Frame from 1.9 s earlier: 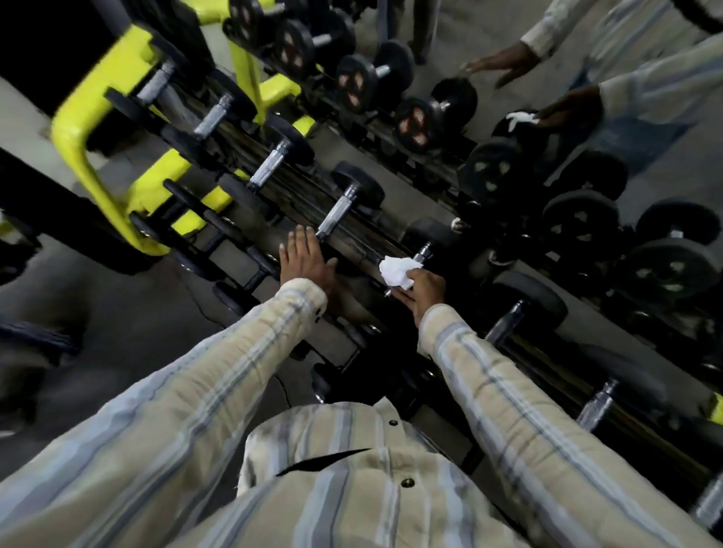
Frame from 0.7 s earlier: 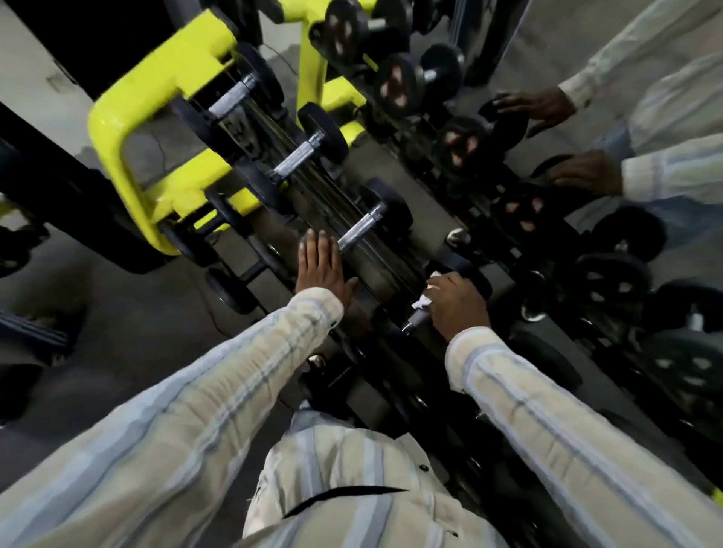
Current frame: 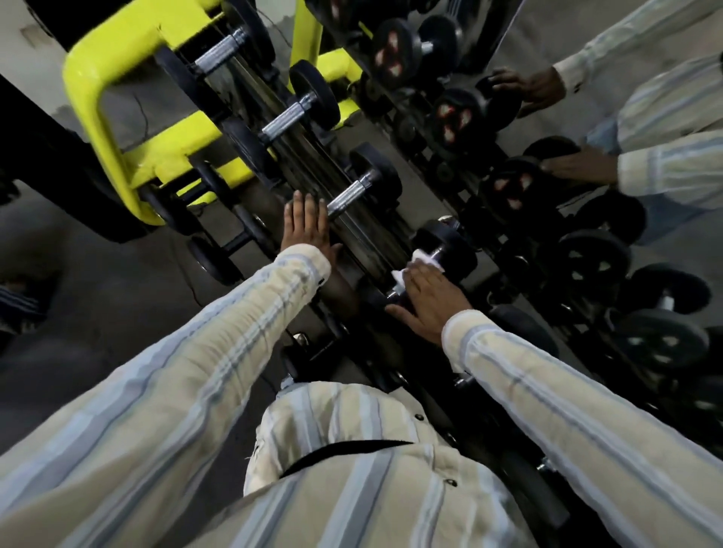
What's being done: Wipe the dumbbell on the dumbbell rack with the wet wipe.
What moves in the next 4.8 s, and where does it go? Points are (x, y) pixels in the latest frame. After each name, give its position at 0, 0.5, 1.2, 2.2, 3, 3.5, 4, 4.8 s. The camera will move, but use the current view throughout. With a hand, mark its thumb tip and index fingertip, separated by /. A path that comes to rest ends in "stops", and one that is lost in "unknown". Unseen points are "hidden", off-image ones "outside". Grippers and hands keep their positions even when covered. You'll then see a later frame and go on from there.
white wet wipe: (416, 269) (401, 280) (404, 276) (418, 281) (409, 284) (401, 294) (403, 292) (402, 271)
left hand: (339, 248)/(315, 201) (338, 255)/(310, 205) (328, 230)/(303, 200) stops
right hand: (388, 305)/(409, 279) (385, 311)/(394, 286) (387, 301)/(399, 280) (403, 273)/(407, 274) (413, 270)/(413, 272) (398, 308)/(396, 291) (401, 282)/(400, 283) (358, 291)/(393, 310)

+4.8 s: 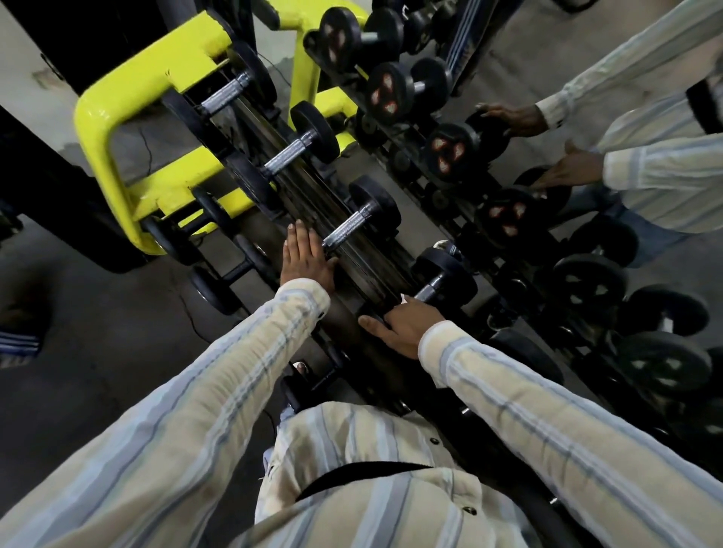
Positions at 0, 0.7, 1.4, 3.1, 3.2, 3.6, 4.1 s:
white wet wipe: (404, 299) (412, 296) (419, 293) (482, 347) (474, 333) (441, 308) (422, 293)
right hand: (361, 321)/(397, 339) (365, 321)/(399, 329) (384, 316)/(417, 294) (482, 354)/(484, 347) (472, 340)/(470, 338) (445, 311)/(446, 306) (423, 299)/(421, 293)

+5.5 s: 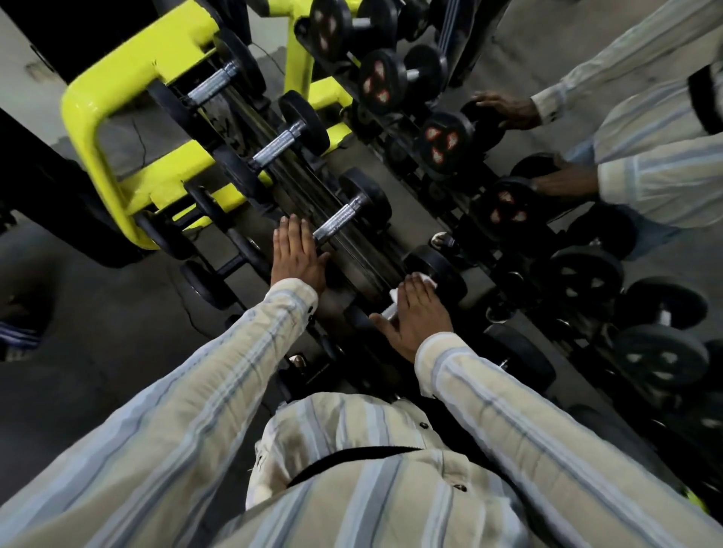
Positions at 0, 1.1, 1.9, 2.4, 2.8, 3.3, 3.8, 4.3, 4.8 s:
white wet wipe: (411, 286) (393, 300) (389, 311) (407, 299) (419, 293) (399, 292) (392, 297) (419, 287) (392, 317)
right hand: (372, 313)/(404, 291) (392, 307)/(395, 301) (387, 293)/(388, 302) (419, 274)/(412, 287) (423, 270)/(418, 282) (351, 313)/(400, 299) (352, 331)/(380, 323) (378, 294)/(419, 290) (386, 306)/(392, 317)

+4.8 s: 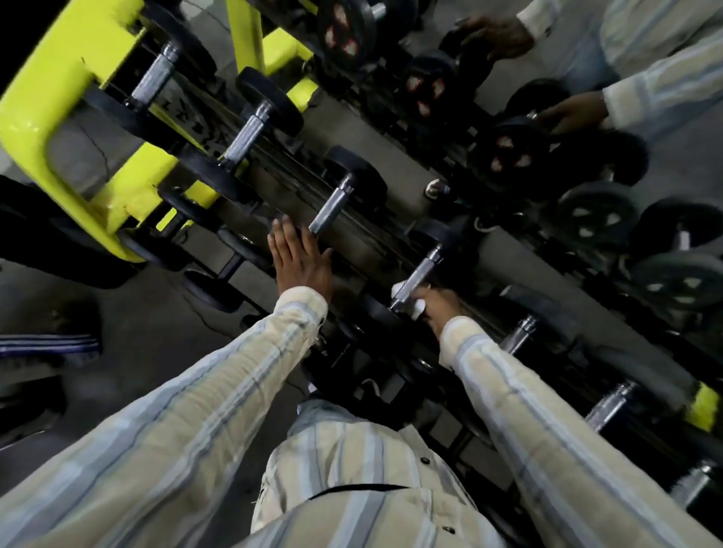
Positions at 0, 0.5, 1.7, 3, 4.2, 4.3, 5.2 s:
white wet wipe: (408, 298) (387, 273) (334, 184) (325, 183) (313, 208) (313, 209) (306, 215)
left hand: (327, 255)/(300, 233) (312, 267)/(288, 235) (237, 183)/(206, 148) (240, 180)/(202, 141) (242, 183)/(207, 148) stops
right hand: (400, 291)/(407, 297) (388, 279)/(388, 273) (309, 219)/(325, 214) (283, 213)/(328, 217) (273, 228)/(318, 208) (263, 221)/(316, 208) (282, 183)/(291, 209)

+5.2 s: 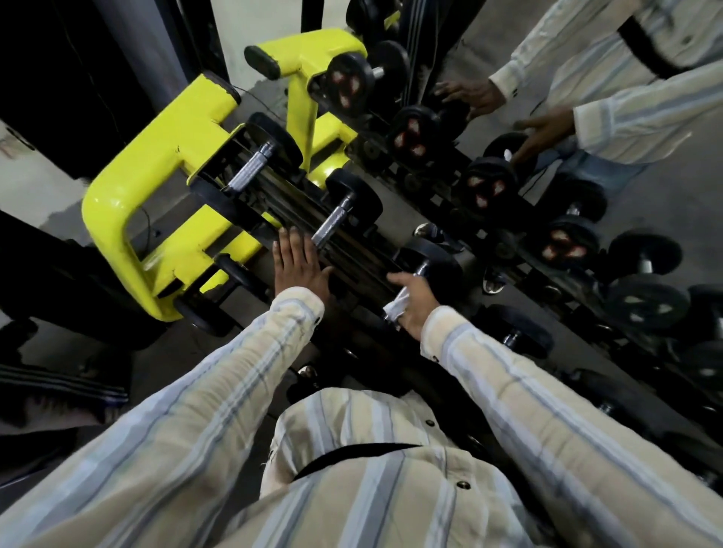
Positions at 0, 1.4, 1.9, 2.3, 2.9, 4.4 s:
white wet wipe: (398, 304) (472, 340) (446, 305) (433, 291) (410, 284) (404, 288)
left hand: (328, 269)/(300, 238) (418, 338)/(410, 325) (372, 364)/(378, 355) (385, 335)/(386, 337) (412, 339)/(396, 321) (331, 260)/(297, 230)
right hand: (381, 275)/(379, 295) (478, 343)/(479, 335) (453, 308)/(448, 303) (439, 292)/(435, 284) (421, 286)/(410, 278) (384, 308)/(405, 304)

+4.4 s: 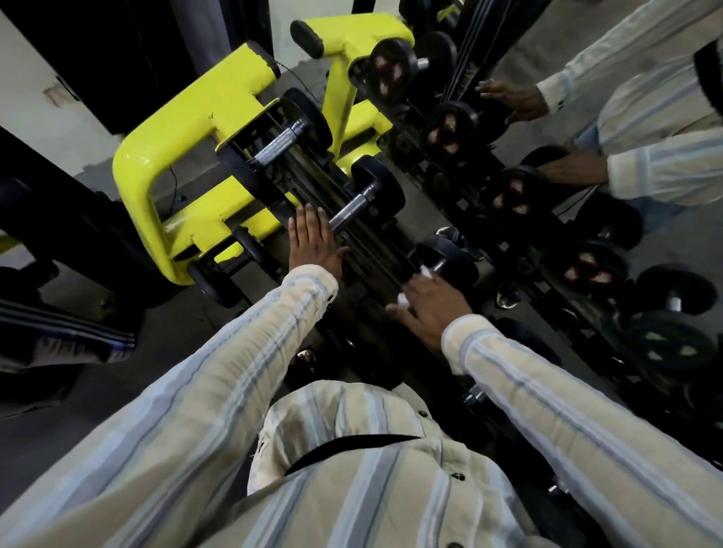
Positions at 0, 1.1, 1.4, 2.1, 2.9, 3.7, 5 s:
white wet wipe: (413, 286) (422, 277) (413, 293) (408, 297) (400, 298) (413, 289) (418, 318)
left hand: (344, 247)/(314, 212) (344, 249)/(315, 214) (343, 249)/(315, 215) (344, 249)/(315, 217) (344, 249)/(317, 218) (344, 249)/(317, 219) (339, 258)/(320, 230)
right hand: (390, 303)/(412, 302) (384, 277)/(423, 275) (380, 276)/(419, 297) (433, 244)/(411, 254) (414, 268)/(407, 280) (371, 296)/(410, 294) (416, 330)/(417, 312)

